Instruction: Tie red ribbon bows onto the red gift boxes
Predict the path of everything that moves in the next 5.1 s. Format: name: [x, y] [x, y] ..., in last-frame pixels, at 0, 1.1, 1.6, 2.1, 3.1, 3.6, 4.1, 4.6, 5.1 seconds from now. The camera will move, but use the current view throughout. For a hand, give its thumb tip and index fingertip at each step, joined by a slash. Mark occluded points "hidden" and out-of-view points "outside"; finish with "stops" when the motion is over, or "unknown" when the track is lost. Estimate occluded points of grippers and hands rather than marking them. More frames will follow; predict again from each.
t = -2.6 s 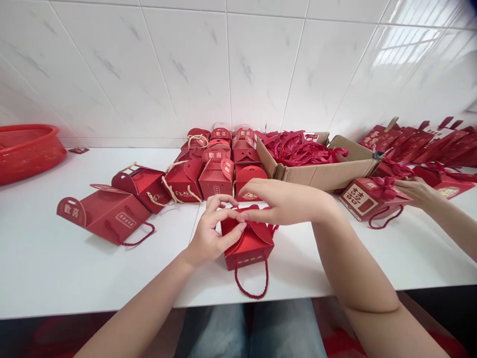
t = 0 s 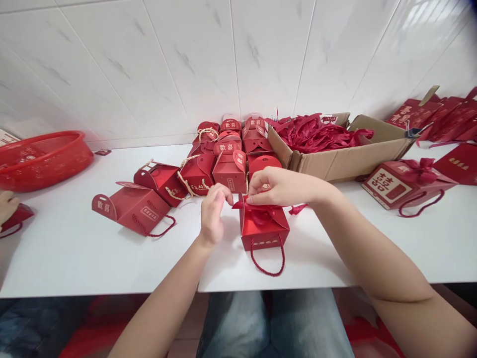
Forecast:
red gift box with gold round emblem: [264, 226] [261, 232] [259, 247] [247, 244] [240, 250] [247, 263] [249, 252] [260, 242] [262, 226]
red satin ribbon: [255, 206] [255, 206] [258, 214] [244, 210] [239, 206] [236, 158] [249, 178] [257, 159] [259, 200]
left hand: [223, 192]/[232, 206] [161, 126]/[182, 150] [167, 58]/[188, 114] [186, 32]/[197, 87] outside/[187, 63] [260, 33]/[247, 72] [253, 131]/[259, 139] [256, 141]/[262, 141] [187, 206]/[189, 210]
right hand: [251, 204]/[256, 207] [322, 197]/[328, 206] [302, 181]/[304, 178] [284, 178]/[290, 176] [266, 156]/[268, 159] [236, 160]/[230, 157] [263, 171]/[260, 174] [279, 148]/[272, 155] [319, 200]/[333, 207]

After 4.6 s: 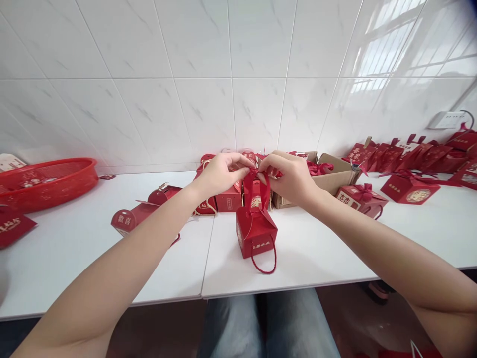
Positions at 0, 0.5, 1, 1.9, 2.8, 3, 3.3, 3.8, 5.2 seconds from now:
red gift box with gold round emblem: [256, 233] [257, 233] [255, 233] [256, 233] [261, 241] stops
red satin ribbon: [253, 181] [254, 212] [254, 219] [254, 218] [266, 216] [266, 216] [261, 216] [257, 220] [261, 218]
left hand: [253, 171]/[256, 171] [200, 216]/[200, 221] [196, 224]/[195, 228] [245, 215]/[232, 219] [269, 210]/[262, 210] [266, 208]/[263, 213] [253, 202]/[252, 206] [247, 219]/[236, 234] [257, 218]/[252, 215]
right hand: [266, 175]/[262, 178] [296, 211]/[307, 216] [308, 219]/[317, 226] [265, 216]/[277, 229] [270, 218]/[266, 212] [265, 216]/[264, 212] [260, 213]/[260, 217] [257, 217]/[259, 219] [258, 217]/[267, 214]

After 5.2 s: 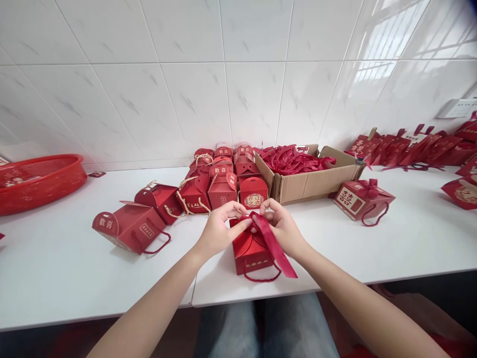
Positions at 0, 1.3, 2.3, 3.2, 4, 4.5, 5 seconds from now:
red satin ribbon: [256, 221] [252, 220] [254, 220] [253, 223] [250, 230] [246, 232] [244, 234]
left hand: [252, 221]/[247, 217] [255, 220]/[248, 218] [252, 224]/[252, 226] [245, 224]/[247, 224] [242, 227]/[249, 231] [234, 226]/[241, 226] [245, 221]/[246, 224]
right hand: [252, 220]/[263, 216] [253, 225]/[249, 217] [255, 222]/[258, 217] [264, 229]/[259, 214] [260, 230]/[251, 223] [272, 238]/[253, 233] [269, 243]/[243, 237]

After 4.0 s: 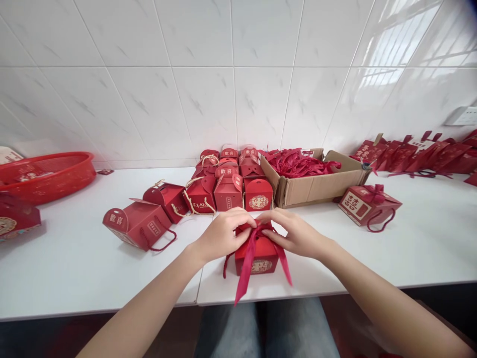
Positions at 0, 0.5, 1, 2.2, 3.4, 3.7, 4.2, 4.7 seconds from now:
red satin ribbon: [256, 231] [252, 232] [251, 234] [251, 233] [261, 229] [263, 228] [264, 230] [268, 227]
left hand: [248, 227]/[255, 231] [241, 226]/[247, 226] [252, 221]/[252, 225] [254, 216]/[251, 227] [260, 229]/[256, 228] [261, 233]/[256, 232] [261, 235]/[251, 236] [264, 226]/[255, 229]
right hand: [266, 231]/[257, 223] [278, 239]/[259, 234] [275, 244]/[249, 237] [270, 237]/[253, 235] [270, 227]/[268, 229] [267, 216]/[265, 219] [271, 215]/[269, 217] [275, 211]/[277, 207]

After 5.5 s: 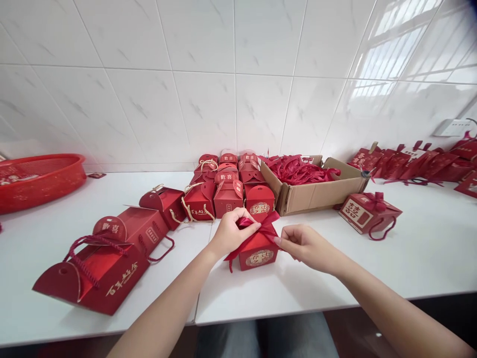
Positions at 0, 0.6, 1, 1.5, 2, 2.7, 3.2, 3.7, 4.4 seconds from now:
red gift box with gold round emblem: [256, 247] [256, 249] [259, 249] [259, 246] [258, 247] [253, 244] [251, 241] [255, 240] [269, 251]
red satin ribbon: [261, 228] [259, 230] [262, 231] [257, 229] [253, 233] [251, 226] [251, 224] [257, 224] [266, 235]
left hand: [259, 225]/[249, 229] [262, 228]/[250, 231] [261, 229]/[253, 228] [255, 220]/[245, 227] [253, 220]/[243, 229] [249, 215]/[238, 222] [251, 221]/[242, 221] [256, 226]/[248, 230] [262, 228]/[257, 232]
right hand: [272, 238]/[291, 253] [284, 233]/[277, 234] [276, 231]/[266, 223] [264, 227]/[261, 228] [255, 235]/[259, 240] [261, 229]/[266, 228] [266, 227]/[273, 232] [269, 224]/[279, 230] [292, 247]/[283, 225]

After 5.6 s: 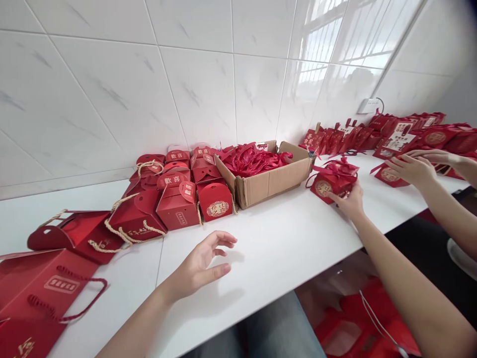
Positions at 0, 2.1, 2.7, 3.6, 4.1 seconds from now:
red gift box with gold round emblem: [332, 184] [323, 169] stops
red satin ribbon: [335, 169] [323, 158] stops
red gift box with gold script and cord handles: [19, 333] [19, 333] [164, 288] [218, 234] [219, 238]
right hand: [326, 192]/[354, 177] [305, 267]/[306, 244] [307, 269]/[306, 245] [235, 245]/[234, 208] [259, 209]/[259, 211]

